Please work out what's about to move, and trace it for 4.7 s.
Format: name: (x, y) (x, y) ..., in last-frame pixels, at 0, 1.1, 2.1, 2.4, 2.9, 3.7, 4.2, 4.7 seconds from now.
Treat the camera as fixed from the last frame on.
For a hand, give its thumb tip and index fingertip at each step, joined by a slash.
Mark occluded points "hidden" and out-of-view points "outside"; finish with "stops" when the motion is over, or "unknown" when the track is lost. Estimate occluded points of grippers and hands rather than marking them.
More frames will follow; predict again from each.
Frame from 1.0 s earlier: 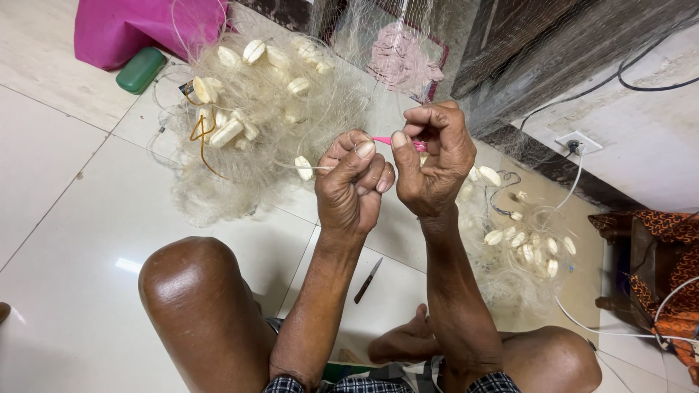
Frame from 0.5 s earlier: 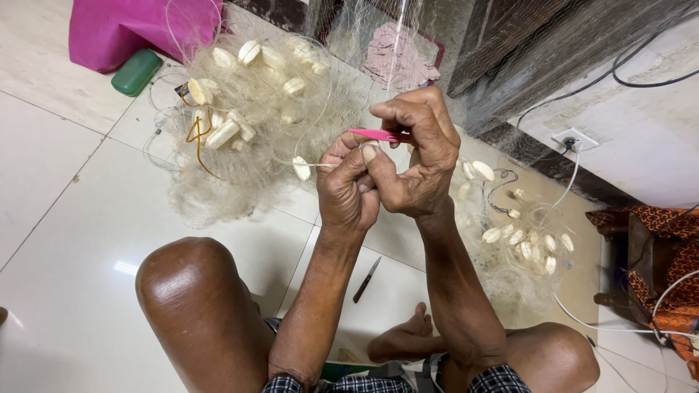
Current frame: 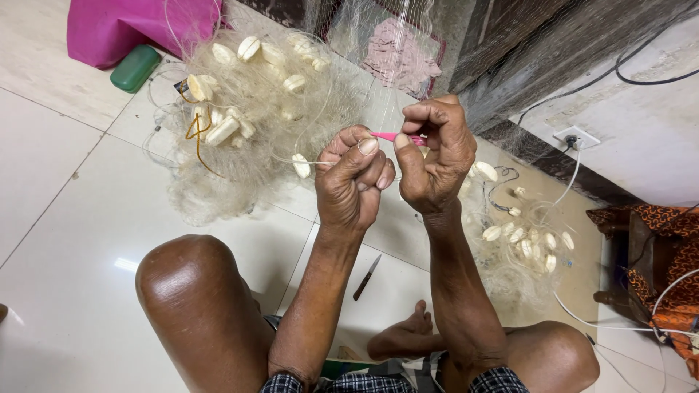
pink netting needle: (408, 139) (351, 194) (611, 175) (479, 141) (465, 126) (459, 130) (463, 130) (478, 122)
nylon fishing net with float line: (358, 147) (352, 150) (367, 144) (371, 145) (374, 145) (379, 153) (382, 149) (389, 151)
left hand: (371, 145)/(370, 139) (365, 143)/(368, 133) (374, 141)/(373, 134) (378, 144)/(378, 136) (380, 147)/(380, 139) (389, 153)/(390, 146) (387, 152)/(387, 143) (395, 152)/(396, 145)
right hand: (397, 132)/(407, 111) (320, 251)/(321, 249) (638, 164)/(634, 145) (441, 136)/(422, 129) (419, 143)/(411, 137) (418, 153)/(412, 146) (425, 147)/(423, 139) (436, 143)/(422, 140)

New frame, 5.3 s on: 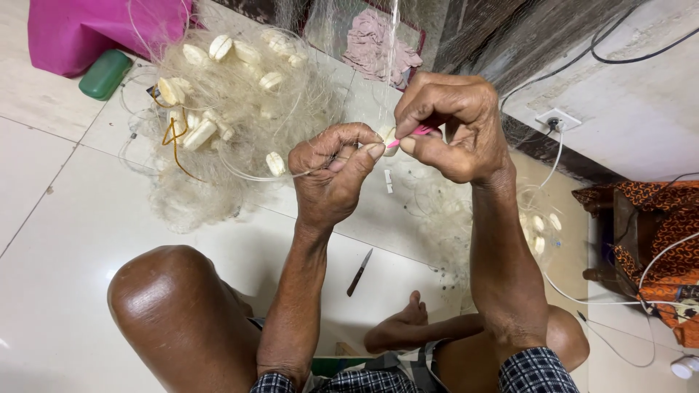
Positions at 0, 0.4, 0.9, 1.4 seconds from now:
pink netting needle: (426, 129) (419, 141) (435, 117) (578, 190)
nylon fishing net with float line: (369, 147) (359, 142) (353, 137) (345, 138)
left hand: (376, 151)/(376, 142) (368, 140)/(365, 135) (359, 139)/(359, 132) (351, 140)/(350, 132)
right hand: (407, 145)/(405, 141) (425, 146)/(426, 132) (433, 117)/(419, 112) (689, 204)/(687, 166)

